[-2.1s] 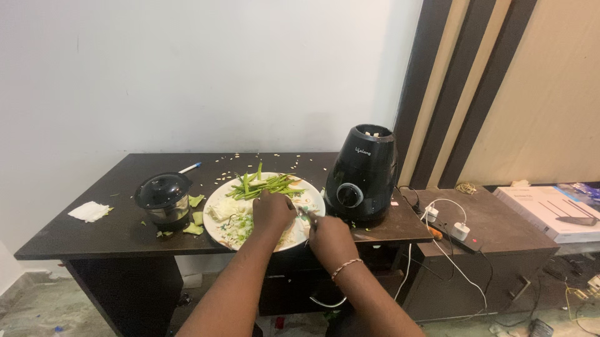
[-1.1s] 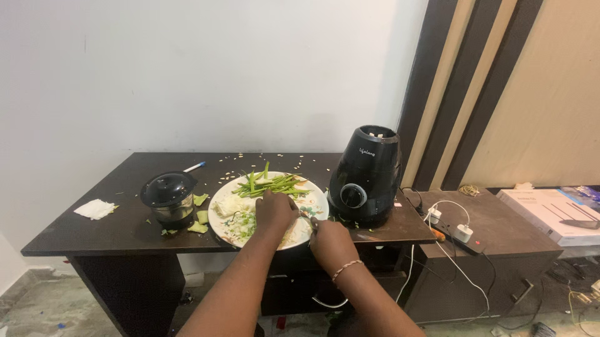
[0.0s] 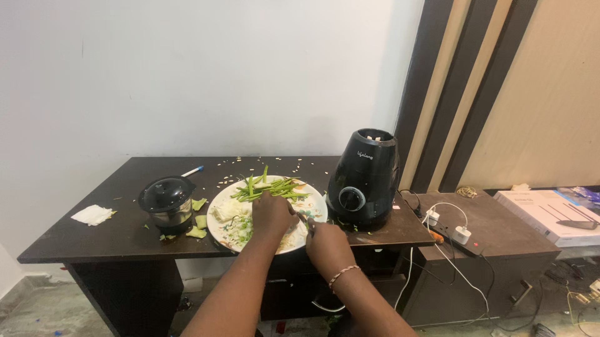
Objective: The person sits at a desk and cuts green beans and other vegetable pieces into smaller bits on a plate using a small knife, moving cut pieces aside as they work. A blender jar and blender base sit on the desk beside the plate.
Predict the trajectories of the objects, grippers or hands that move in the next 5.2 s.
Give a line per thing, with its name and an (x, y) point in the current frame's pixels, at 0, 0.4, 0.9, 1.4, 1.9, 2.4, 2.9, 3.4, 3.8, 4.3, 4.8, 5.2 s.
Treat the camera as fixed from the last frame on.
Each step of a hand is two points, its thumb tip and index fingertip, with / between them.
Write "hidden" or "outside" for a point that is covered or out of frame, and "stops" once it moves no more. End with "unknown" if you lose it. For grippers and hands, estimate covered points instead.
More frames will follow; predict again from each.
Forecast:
small green-handled knife: (307, 222) (308, 222) (318, 220) (316, 219) (332, 215) (330, 214) (329, 215) (328, 215) (312, 220) (312, 222) (309, 228) (308, 229)
small pale garlic clove: hidden hidden hidden hidden hidden (266, 200) (291, 217) (290, 219) (295, 219) stops
left hand: (298, 219)/(292, 216) (297, 219)/(291, 216) (290, 213)/(290, 213) (273, 208)/(275, 204) (285, 220)/(281, 205) (270, 202)/(270, 196) (296, 223)/(297, 215) stops
right hand: (310, 231)/(309, 227) (312, 230)/(311, 229) (325, 230)/(323, 219) (318, 229)/(314, 220) (343, 226)/(339, 217) (337, 220)/(334, 211) (337, 222)/(335, 214) (335, 223)/(333, 214) (315, 228)/(311, 212) (317, 231)/(314, 218) (314, 236)/(310, 223) (315, 240)/(310, 224)

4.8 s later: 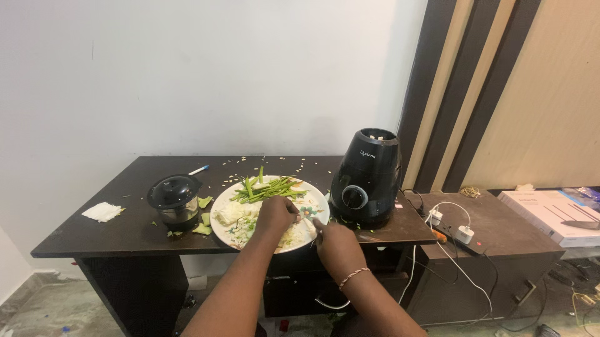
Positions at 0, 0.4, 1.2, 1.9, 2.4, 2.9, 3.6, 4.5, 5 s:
small green-handled knife: (312, 226) (311, 226) (311, 226) (312, 228) (312, 228) (310, 229) (321, 222) (320, 189) (315, 191)
small pale garlic clove: (299, 217) (299, 215) (299, 217) (298, 218) (299, 218) (298, 218) (300, 214) (308, 195) (304, 196)
left hand: (300, 219)/(296, 215) (300, 219)/(296, 214) (300, 217)/(296, 213) (299, 219)/(296, 214) (300, 219)/(296, 213) (300, 220)/(296, 213) (299, 215)/(299, 206) (305, 191)/(310, 194) (305, 191)/(307, 201)
right hand: (317, 233)/(313, 220) (318, 237)/(313, 222) (317, 234)/(312, 219) (318, 239)/(315, 221) (316, 237)/(312, 220) (316, 239)/(311, 223) (322, 229)/(318, 215) (310, 196)/(323, 202) (304, 200)/(307, 203)

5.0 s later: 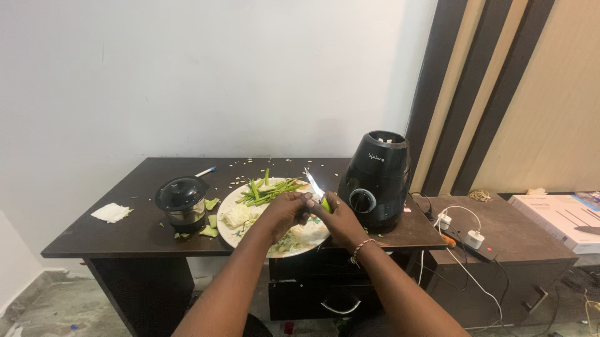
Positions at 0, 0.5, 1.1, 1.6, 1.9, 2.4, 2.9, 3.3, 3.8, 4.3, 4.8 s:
small green-handled knife: (320, 194) (314, 196) (312, 195) (312, 195) (310, 196) (310, 195) (312, 194) (308, 198) stops

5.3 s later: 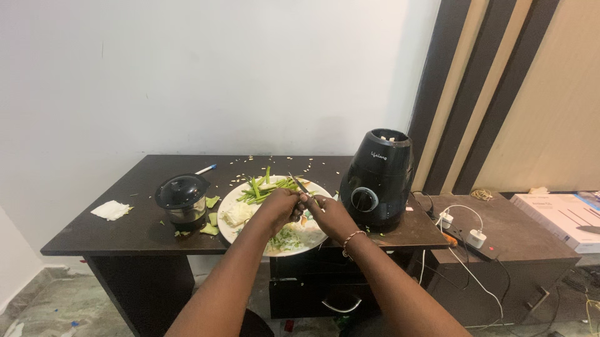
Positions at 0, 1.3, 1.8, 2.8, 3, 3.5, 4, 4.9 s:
small green-handled knife: (307, 193) (317, 195) (318, 204) (312, 214) stops
small pale garlic clove: (302, 197) (294, 198) (297, 202) (302, 212) stops
left hand: (301, 196)/(305, 202) (295, 197)/(294, 192) (292, 210)/(292, 206) (299, 212)/(300, 208) (300, 211)/(301, 207) (299, 209)/(299, 207) (298, 208)/(299, 206) (299, 209)/(281, 198)
right hand: (302, 198)/(310, 213) (319, 205)/(323, 193) (322, 211)/(321, 209) (322, 229)/(322, 231) (322, 225)/(315, 217) (320, 222)/(316, 219) (324, 231)/(314, 222) (321, 226)/(317, 224)

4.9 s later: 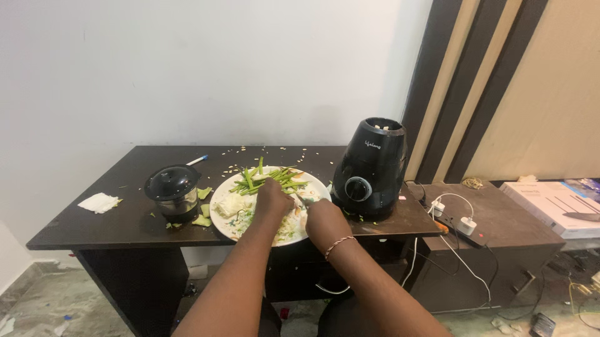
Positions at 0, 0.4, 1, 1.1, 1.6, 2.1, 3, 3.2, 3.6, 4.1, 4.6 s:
left hand: (293, 201)/(275, 190) (290, 197)/(276, 191) (292, 201)/(280, 198) (293, 201)/(281, 194) (301, 204)/(294, 196) (294, 202)/(283, 191) (294, 201)/(289, 201) stops
right hand: (315, 218)/(311, 216) (317, 215)/(307, 203) (317, 221)/(307, 214) (320, 221)/(320, 221) (321, 220)/(321, 221) (317, 220)/(321, 224) (315, 221)/(312, 220) (316, 219)/(313, 219) (317, 223)/(311, 218) (316, 221)/(306, 213) (319, 224)/(311, 218)

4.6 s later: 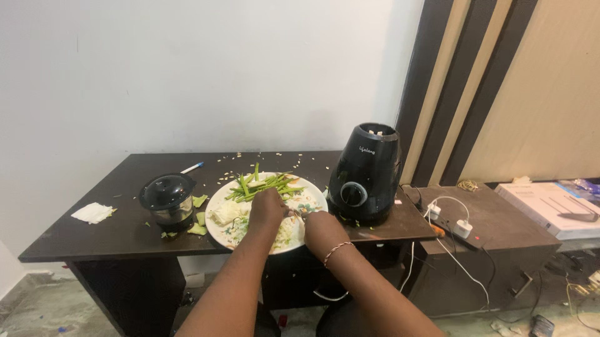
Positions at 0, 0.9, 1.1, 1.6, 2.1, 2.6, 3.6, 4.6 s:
small green-handled knife: (300, 214) (299, 213) (299, 215) (302, 215) (302, 208) (303, 215) (313, 209) (310, 218)
left hand: (288, 207)/(280, 204) (290, 209)/(280, 205) (286, 205)/(279, 204) (286, 208)/(278, 203) (288, 211)/(280, 206) (287, 208)/(279, 203) (291, 212)/(298, 201) (292, 209)/(286, 201)
right hand: (315, 228)/(307, 222) (315, 231)/(306, 221) (314, 230)/(304, 219) (314, 230)/(302, 218) (316, 224)/(307, 215) (314, 228)/(313, 229) (321, 215)/(321, 211) (313, 230)/(312, 225)

